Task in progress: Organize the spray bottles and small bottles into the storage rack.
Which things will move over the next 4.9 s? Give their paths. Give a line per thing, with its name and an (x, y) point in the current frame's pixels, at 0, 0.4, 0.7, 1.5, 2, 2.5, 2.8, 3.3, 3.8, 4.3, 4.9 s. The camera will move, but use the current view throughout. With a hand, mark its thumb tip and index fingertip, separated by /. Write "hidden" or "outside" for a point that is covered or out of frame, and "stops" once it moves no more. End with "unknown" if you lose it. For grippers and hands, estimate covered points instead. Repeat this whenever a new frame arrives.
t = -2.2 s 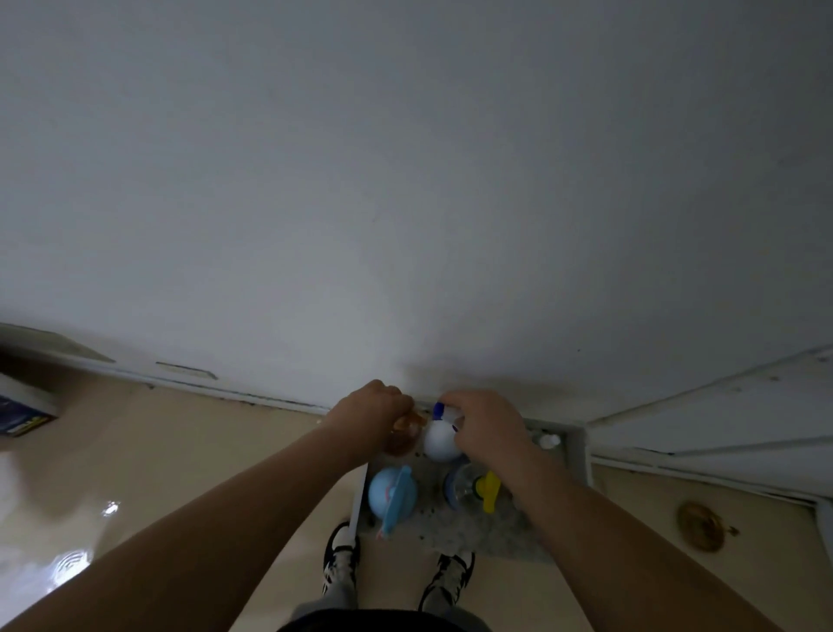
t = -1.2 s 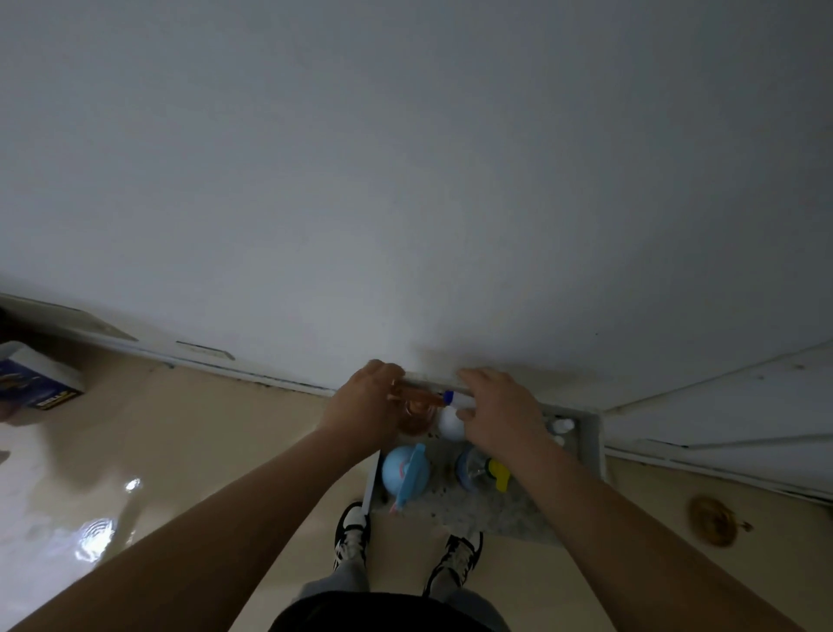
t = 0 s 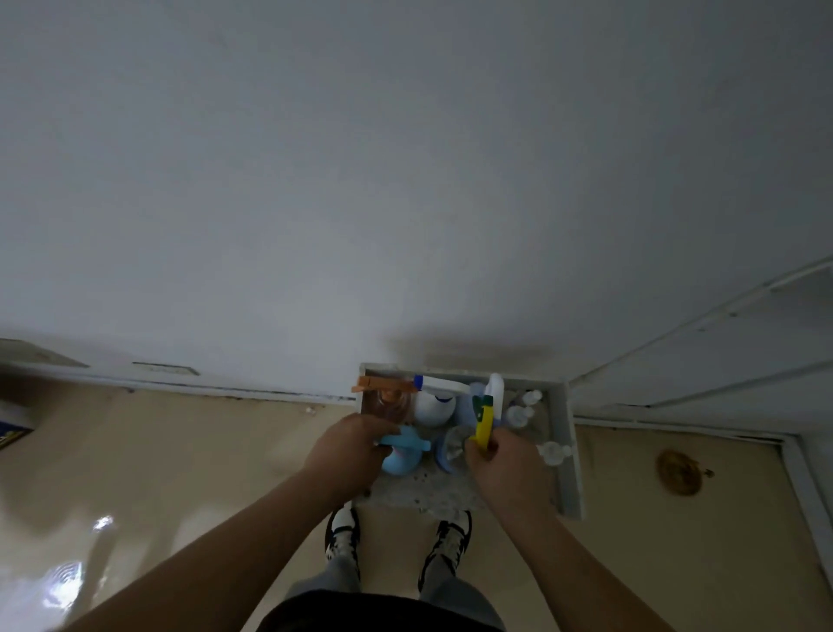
sky blue spray bottle: (402, 452) (389, 450) (384, 449) (383, 449) (385, 453) stops
clear spray bottle with yellow trigger: (465, 442) (447, 447) (443, 445) (445, 448) (442, 455) (453, 454) stops
lavender spray bottle with white trigger: (480, 397) (480, 397) (480, 397) (480, 397) (480, 397) (480, 397) (498, 393) (501, 406) (497, 399) (486, 393) (486, 393)
small white bottle: (518, 416) (518, 416) (518, 416) (518, 416) (518, 416) (518, 416) (518, 416) (519, 419) (517, 428) (492, 458) (490, 459)
left hand: (386, 438)/(397, 418) (378, 434)/(394, 423) (377, 428)/(393, 416) (373, 429)/(384, 412) (372, 441)/(383, 421) (445, 414)/(451, 403) (516, 405)/(493, 390) (510, 401)/(499, 393) (497, 403)/(499, 374) (495, 421)/(499, 414) (487, 511)/(478, 492)
right hand: (466, 440)/(481, 456) (468, 451)/(466, 457) (459, 441)/(452, 432) (452, 447)/(445, 442) (448, 448)/(445, 441) (526, 414)/(514, 408) (545, 421)/(531, 412) (520, 431)/(520, 424) (527, 418)/(526, 425) (493, 456)/(506, 466) (528, 445)/(516, 434)

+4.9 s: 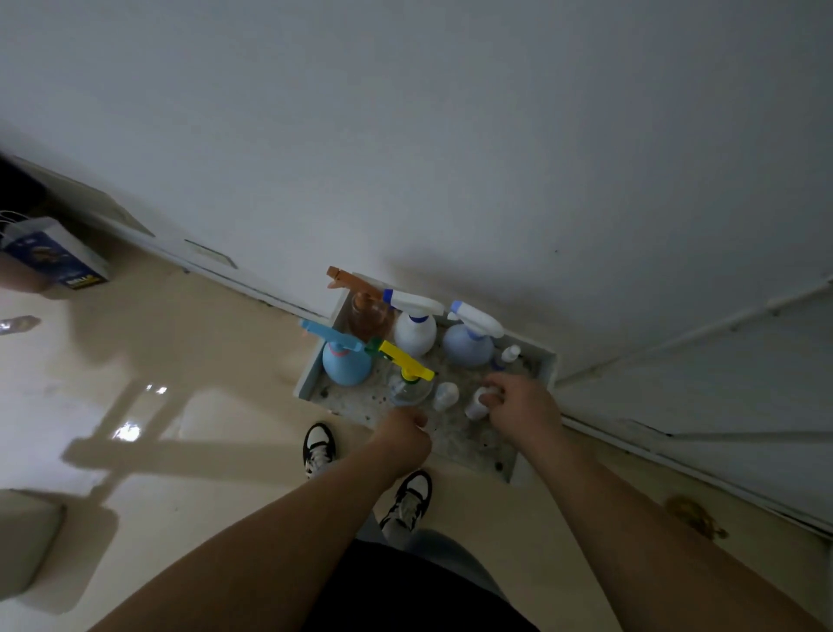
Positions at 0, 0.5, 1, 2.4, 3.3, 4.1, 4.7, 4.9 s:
left hand: (423, 442)/(425, 428) (432, 449)/(434, 435) (442, 451)/(441, 438) (430, 436)/(431, 420) (429, 432)/(432, 418) (457, 446)/(457, 457) (492, 463)/(484, 433) (482, 458)/(474, 426)
right hand: (486, 393)/(480, 382) (473, 388)/(496, 402) (471, 389)/(500, 413) (446, 380)/(446, 379) (443, 370)/(469, 392) (512, 412)/(510, 406) (522, 402)/(530, 412) (513, 402)/(519, 409)

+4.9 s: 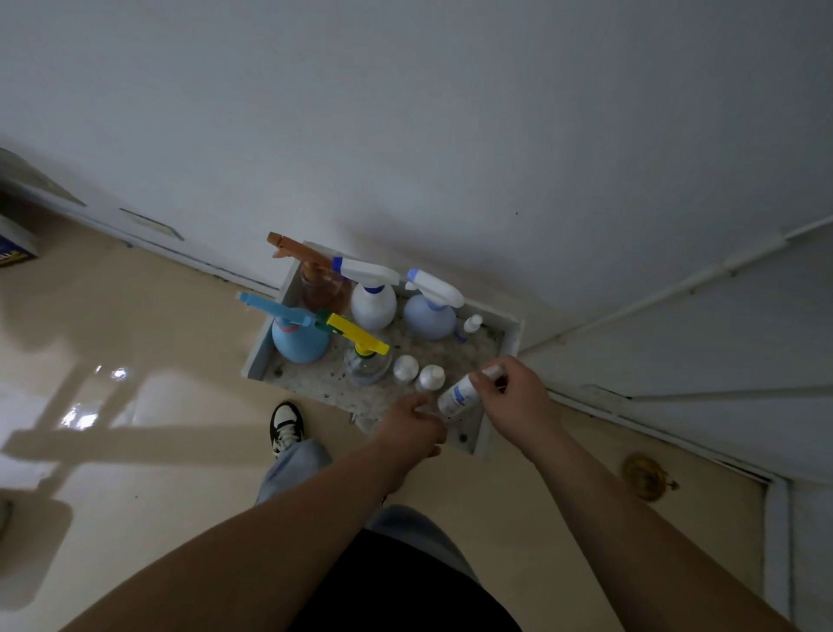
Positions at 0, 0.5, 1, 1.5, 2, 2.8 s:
small clear bottle with purple label: (469, 326) (469, 326) (469, 326) (469, 326) (502, 340) (484, 322)
left hand: (444, 432)/(436, 400) (419, 419)/(417, 403) (418, 412)/(419, 399) (412, 400)/(421, 400) (465, 357)/(468, 348) (440, 356)/(437, 330)
right hand: (475, 374)/(480, 381) (453, 391)/(455, 388) (455, 396)/(456, 376) (472, 326)/(460, 309) (542, 300)/(542, 310) (487, 317)/(484, 308)

